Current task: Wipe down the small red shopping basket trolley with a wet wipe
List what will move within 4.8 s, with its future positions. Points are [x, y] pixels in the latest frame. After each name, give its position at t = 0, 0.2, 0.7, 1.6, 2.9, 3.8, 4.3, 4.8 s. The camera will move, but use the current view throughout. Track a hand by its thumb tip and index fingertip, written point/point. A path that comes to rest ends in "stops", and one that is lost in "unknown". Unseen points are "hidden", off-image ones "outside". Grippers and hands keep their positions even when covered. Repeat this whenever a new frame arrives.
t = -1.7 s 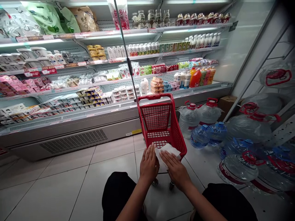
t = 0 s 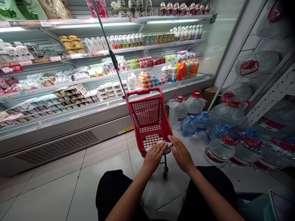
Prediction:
small red shopping basket trolley: [150, 125] [150, 125] [150, 126] [153, 128] [156, 130] [154, 131] [151, 132] [150, 134]
white wet wipe: [165, 147] [150, 149] [150, 149] [145, 145] [149, 138] [161, 143] [156, 141] [156, 143]
left hand: [159, 153]/[167, 144] [146, 154]/[156, 146] [152, 154]/[157, 144] [143, 151]/[150, 145] [146, 144]/[153, 138] [156, 148]/[163, 141] [153, 147]/[159, 139] [153, 149]/[159, 140]
right hand: [172, 150]/[168, 138] [165, 152]/[166, 138] [157, 152]/[159, 137] [156, 145]/[156, 133] [177, 144]/[178, 132] [176, 138]/[180, 127] [166, 141]/[169, 129] [169, 142]/[170, 130]

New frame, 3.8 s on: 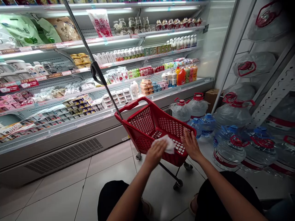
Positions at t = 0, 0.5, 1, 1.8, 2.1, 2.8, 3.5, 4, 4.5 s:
small red shopping basket trolley: [158, 134] [155, 135] [155, 136] [156, 136] [156, 135] [156, 136] [161, 137] [162, 136] [164, 137]
white wet wipe: [166, 145] [161, 143] [161, 145] [149, 139] [158, 143] [144, 139] [158, 144] [147, 140] [143, 140]
left hand: [162, 151]/[168, 143] [158, 149]/[163, 141] [158, 151]/[163, 142] [150, 146]/[155, 136] [155, 150]/[161, 141] [146, 143]/[151, 137] [157, 149]/[162, 140] [143, 146]/[149, 137] [139, 143]/[145, 135]
right hand: [181, 139]/[184, 129] [171, 143]/[173, 131] [174, 143]/[174, 132] [175, 143]/[175, 131] [174, 144]/[174, 132] [173, 144]/[174, 132] [167, 139]/[163, 131] [163, 142]/[160, 134] [163, 143]/[162, 135]

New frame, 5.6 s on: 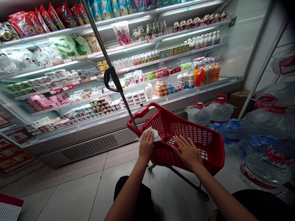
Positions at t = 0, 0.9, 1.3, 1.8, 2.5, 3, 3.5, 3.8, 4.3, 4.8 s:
small red shopping basket trolley: [178, 140] [170, 138] [170, 137] [169, 133] [178, 136] [181, 136] [183, 135] [186, 135] [187, 135] [188, 135]
white wet wipe: [150, 135] [164, 142] [176, 151] [170, 140] [171, 147] [169, 151] [176, 159] [166, 150] [164, 149] [166, 152]
left hand: [152, 143]/[156, 133] [162, 147]/[169, 138] [170, 156]/[177, 145] [167, 147]/[175, 137] [169, 155]/[176, 145] [164, 159]/[171, 147] [181, 170]/[187, 158] [165, 161]/[171, 150] [164, 158]/[169, 148] [164, 157]/[171, 149]
right hand: [173, 148]/[173, 137] [182, 159]/[184, 141] [181, 160]/[183, 141] [184, 155]/[186, 139] [187, 155]/[186, 140] [183, 156]/[180, 144] [181, 159]/[179, 144] [179, 159]/[178, 144] [177, 162]/[176, 145] [179, 163]/[179, 145]

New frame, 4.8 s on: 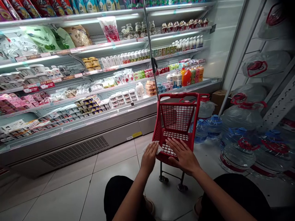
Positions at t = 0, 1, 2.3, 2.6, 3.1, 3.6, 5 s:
small red shopping basket trolley: [175, 131] [170, 130] [166, 132] [163, 131] [160, 132] [155, 132] [159, 132]
white wet wipe: [156, 149] [169, 155] [191, 155] [197, 149] [193, 149] [168, 162] [169, 147]
left hand: [154, 154]/[161, 145] [173, 155]/[168, 146] [171, 162]/[168, 146] [174, 159]/[166, 143] [161, 156]/[163, 144] [155, 154]/[153, 143] [154, 157]/[153, 144]
right hand: [168, 158]/[167, 141] [170, 164]/[169, 145] [192, 164]/[181, 153] [193, 158]/[186, 147] [193, 156]/[184, 147] [181, 171]/[164, 164] [174, 156]/[164, 154]

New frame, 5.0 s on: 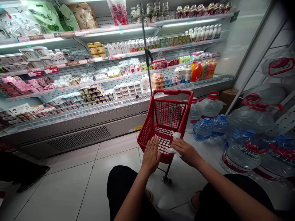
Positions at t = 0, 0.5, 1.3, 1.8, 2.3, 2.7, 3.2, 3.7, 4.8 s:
small red shopping basket trolley: [165, 126] [166, 126] [171, 126] [173, 128] stops
white wet wipe: [174, 142] [159, 144] [168, 139] [177, 136] [187, 131] [198, 126] [192, 130] [187, 132] [203, 125]
left hand: [157, 150]/[158, 138] [142, 143]/[140, 132] [161, 148]/[154, 134] [169, 147]/[163, 133] [180, 143]/[173, 129] [181, 142]/[174, 127] [183, 144]/[174, 129] [182, 144]/[175, 129] [179, 145]/[175, 130]
right hand: [179, 152]/[168, 149] [169, 152]/[155, 146] [169, 148]/[161, 139] [179, 146]/[171, 136] [187, 142]/[181, 131] [200, 136]/[191, 125] [198, 139]/[187, 130] [191, 141]/[181, 131] [200, 137]/[192, 126]

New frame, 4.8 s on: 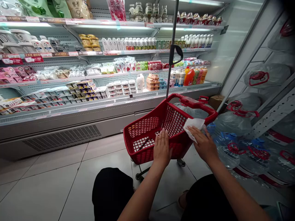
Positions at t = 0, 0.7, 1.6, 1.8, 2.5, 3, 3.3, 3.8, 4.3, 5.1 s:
small red shopping basket trolley: [166, 130] [165, 131] [165, 130] [166, 130] [169, 129] [171, 128] [172, 128] stops
white wet wipe: [194, 128] [178, 135] [178, 133] [187, 129] [174, 140] [175, 138] [172, 141] [179, 137] [179, 139] [173, 143]
left hand: [171, 147]/[167, 131] [172, 147]/[169, 132] [170, 152]/[170, 136] [164, 153]/[165, 138] [165, 152]/[165, 137] [165, 151]/[165, 136] [165, 150]/[165, 135] [165, 150]/[165, 135] [164, 151]/[165, 135] [163, 151]/[162, 135]
right hand: [191, 140]/[184, 129] [182, 145]/[174, 134] [183, 143]/[174, 133] [185, 140]/[178, 130] [182, 149]/[170, 139] [180, 148]/[169, 138] [179, 150]/[168, 140] [182, 147]/[170, 136] [182, 141]/[175, 129] [175, 148]/[170, 136]

